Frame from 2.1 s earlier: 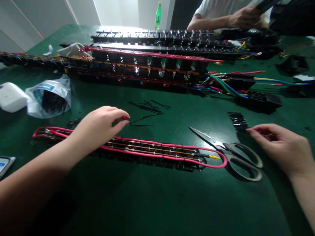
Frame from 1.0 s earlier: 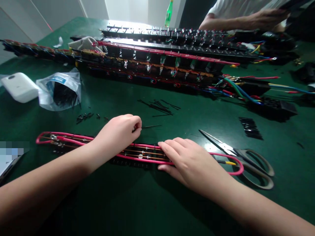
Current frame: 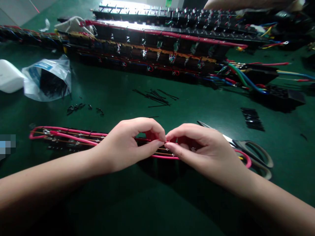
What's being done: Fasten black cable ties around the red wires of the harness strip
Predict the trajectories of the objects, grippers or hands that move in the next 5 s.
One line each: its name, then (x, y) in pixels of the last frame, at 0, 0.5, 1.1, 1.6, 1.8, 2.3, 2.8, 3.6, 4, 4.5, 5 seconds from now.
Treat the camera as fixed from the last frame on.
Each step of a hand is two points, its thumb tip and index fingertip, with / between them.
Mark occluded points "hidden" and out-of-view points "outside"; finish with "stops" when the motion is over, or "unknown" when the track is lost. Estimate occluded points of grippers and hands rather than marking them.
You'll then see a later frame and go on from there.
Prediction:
harness strip with red wires: (142, 142) (142, 142) (142, 142) (142, 142) (142, 142) (152, 150) (156, 150) (159, 150) (160, 151) (153, 150) (153, 150)
black cable tie: (165, 142) (179, 134) (170, 141) (171, 138) (174, 137) (173, 135) (178, 134) (174, 135) stops
left hand: (161, 140)/(164, 144) (160, 138)/(163, 138) (162, 144)/(164, 149) (161, 145)/(161, 146) (150, 153)/(154, 136) (153, 152)/(153, 145) (152, 153)/(150, 145) (157, 150)/(161, 145) (157, 142)/(157, 147) (137, 104)/(124, 107) (115, 82)/(108, 88)
right hand: (166, 145)/(163, 144) (175, 137)/(179, 133) (176, 138)/(180, 134) (177, 134)/(180, 133) (179, 127)/(184, 128) (172, 127)/(180, 128) (178, 125)/(185, 127) (170, 130)/(178, 131) (172, 129)/(179, 130) (173, 129)/(180, 129) (174, 128)/(181, 130)

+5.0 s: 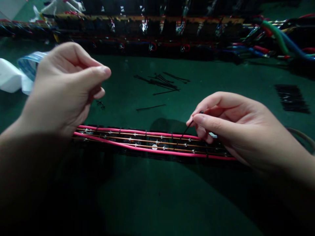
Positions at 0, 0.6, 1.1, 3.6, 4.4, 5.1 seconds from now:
harness strip with red wires: (160, 144) (160, 144) (160, 144) (160, 144) (169, 145) (169, 145)
black cable tie: (189, 127) (190, 126) (189, 127) (190, 126) (183, 130) (179, 136)
left hand: (107, 64)/(101, 73) (113, 96)/(111, 97) unknown
right hand: (187, 117)/(196, 119) (187, 118)/(195, 119) (186, 117)/(193, 119) (187, 117)/(195, 118) (181, 127)/(186, 125) (180, 138)/(180, 137)

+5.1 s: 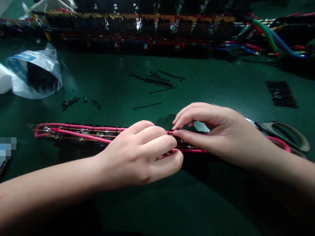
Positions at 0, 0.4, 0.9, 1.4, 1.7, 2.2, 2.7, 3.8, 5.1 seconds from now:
black cable tie: (174, 133) (174, 135) (174, 141) stops
left hand: (168, 149)/(173, 153) (171, 150)/(173, 153) (171, 147)/(167, 151) (170, 143)/(167, 148) (171, 144)/(168, 150) (171, 143)/(168, 150) (170, 142)/(167, 149) (165, 144)/(161, 147) (164, 143)/(167, 150)
right hand: (175, 134)/(175, 133) (175, 137)/(177, 138) (175, 143)/(174, 143) (177, 144)/(183, 146) (177, 143)/(178, 146) (178, 142)/(181, 150) (177, 141)/(182, 153) (173, 148)/(177, 150) (175, 148)/(178, 152)

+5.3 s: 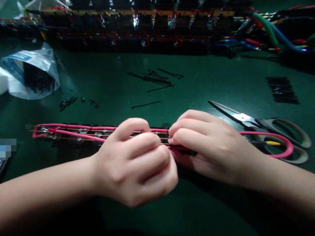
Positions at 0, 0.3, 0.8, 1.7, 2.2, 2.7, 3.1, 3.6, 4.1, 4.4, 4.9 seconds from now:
black cable tie: (170, 148) (170, 155) (170, 153) (170, 153) (170, 158) (169, 153) (168, 149) (170, 151) stops
left hand: (168, 164)/(170, 165) (170, 178)/(168, 175) (173, 180)/(168, 174) (175, 181)/(173, 176) (169, 190)/(166, 181) (172, 168)/(177, 167) (173, 172)/(178, 167) (165, 159)/(166, 174) (167, 176)/(175, 176) (170, 179)/(175, 170) (167, 177)/(175, 175)
right hand: (173, 143)/(175, 149) (179, 145)/(171, 144) (179, 145)/(169, 140) (179, 145)/(168, 140) (178, 144)/(167, 139) (171, 147)/(169, 143) (172, 148)/(169, 143) (179, 150)/(170, 148) (177, 147)/(172, 150) stops

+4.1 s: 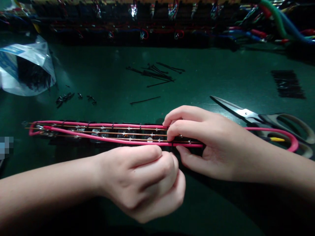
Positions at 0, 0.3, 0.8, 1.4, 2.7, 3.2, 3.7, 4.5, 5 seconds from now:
black cable tie: (172, 149) (172, 148) (172, 149) hidden (172, 159) stops
black cable tie: (145, 100) (145, 100) (145, 100) (145, 100) (150, 110) (170, 134) (172, 134) (174, 134) (178, 131)
left hand: (167, 173)/(175, 173) (170, 176)/(175, 167) (167, 175)/(175, 172) (171, 164)/(172, 167) (141, 104)/(143, 110) (157, 131)/(164, 132) (163, 135)/(170, 133) (146, 145)/(150, 124) (142, 140)/(145, 130)
right hand: (178, 144)/(173, 147) (177, 145)/(173, 147) (179, 144)/(173, 147) (177, 145)/(171, 146) (184, 125)/(180, 134) (175, 136)/(176, 138) (176, 138)/(172, 140) (178, 134)/(180, 140) (182, 135)/(185, 141)

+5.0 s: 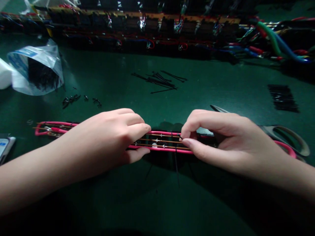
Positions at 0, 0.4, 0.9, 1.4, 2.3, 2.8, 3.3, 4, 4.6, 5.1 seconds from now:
harness strip with red wires: (163, 142) (181, 144) (185, 146) (186, 146) (185, 145) (185, 145) (184, 145) (185, 146) (183, 146) (186, 148)
black cable tie: (181, 138) (212, 120) (189, 124) (192, 123) (185, 129) (183, 130) (179, 136) (176, 138) (176, 138) (179, 138)
left hand: (145, 144)/(148, 134) (166, 146)/(174, 128) (173, 151)/(161, 139) (171, 150)/(162, 138) (172, 151)/(164, 138) (170, 151)/(164, 137) (171, 150)/(163, 137) (166, 161)/(175, 167) (169, 157)/(175, 159) (176, 152)/(176, 156)
right hand: (184, 142)/(187, 147) (201, 120)/(207, 122) (186, 120)/(191, 121) (188, 120)/(194, 121) (182, 131)/(187, 123) (180, 132)/(187, 117) (180, 134)/(185, 133) (180, 135)/(185, 137) (181, 137)/(184, 138) (178, 141)/(182, 139)

